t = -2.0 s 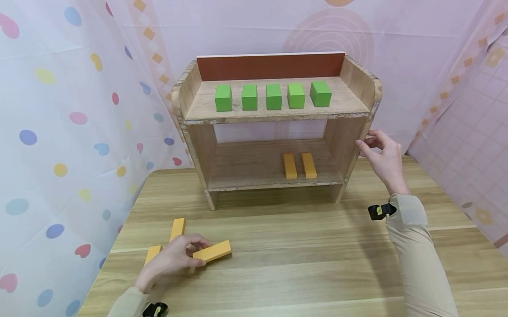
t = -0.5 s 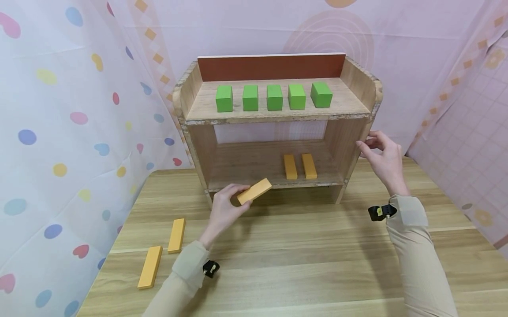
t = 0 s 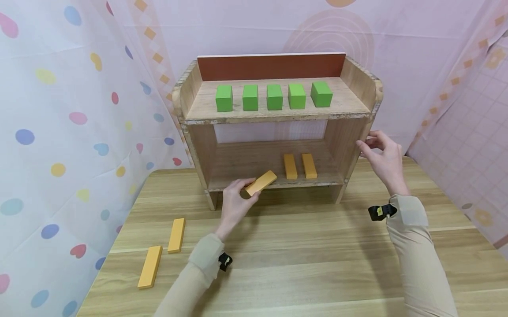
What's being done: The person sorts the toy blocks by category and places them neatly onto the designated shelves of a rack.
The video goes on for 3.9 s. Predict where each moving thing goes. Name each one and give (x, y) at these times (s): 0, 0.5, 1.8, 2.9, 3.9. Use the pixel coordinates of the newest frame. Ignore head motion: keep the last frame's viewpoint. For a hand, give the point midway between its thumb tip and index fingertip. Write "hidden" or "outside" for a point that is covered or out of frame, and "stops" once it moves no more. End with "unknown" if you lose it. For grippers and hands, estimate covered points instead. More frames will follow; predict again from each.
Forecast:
orange rectangular block: (261, 183) (267, 180) (270, 172) (272, 166) (271, 168)
left hand: (246, 186) (251, 184) (259, 189) (268, 185) (261, 189)

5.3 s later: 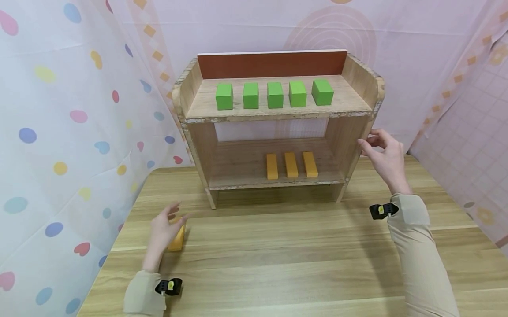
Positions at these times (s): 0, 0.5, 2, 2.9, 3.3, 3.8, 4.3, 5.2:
orange rectangular block: (178, 236) (178, 233) (194, 228) (209, 208) (216, 197) (230, 186) (241, 183) (248, 180)
left hand: (172, 210) (170, 223) (185, 225) (198, 207) (204, 198) (218, 189) (228, 185) (237, 189)

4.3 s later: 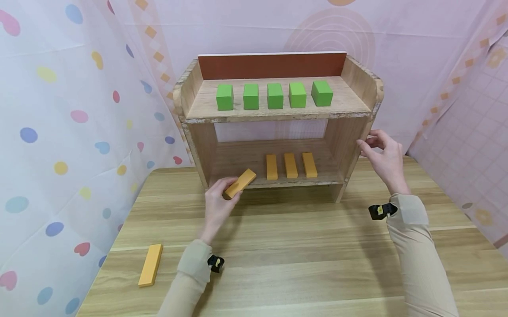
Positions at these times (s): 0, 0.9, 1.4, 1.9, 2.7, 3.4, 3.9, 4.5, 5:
orange rectangular block: (240, 183) (248, 180) (249, 176) (253, 169) stops
left hand: (228, 185) (237, 189) (241, 190) (249, 185) (250, 182) (245, 185) (225, 197) (184, 226) (155, 240)

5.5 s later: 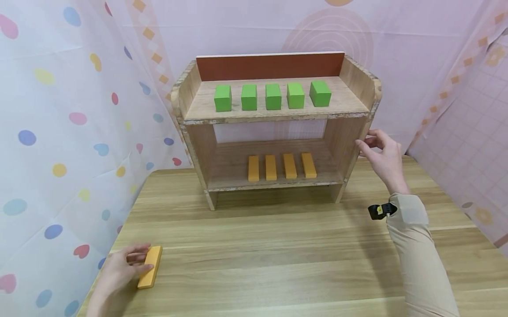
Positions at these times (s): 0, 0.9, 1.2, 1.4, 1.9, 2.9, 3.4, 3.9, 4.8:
orange rectangular block: (150, 267) (164, 259) (167, 259) (169, 258) (178, 251) (206, 211) (216, 196) (221, 189) (228, 184)
left hand: (142, 255) (158, 258) (159, 258) (161, 257) (169, 250) (195, 210) (203, 197) (209, 191) (217, 185)

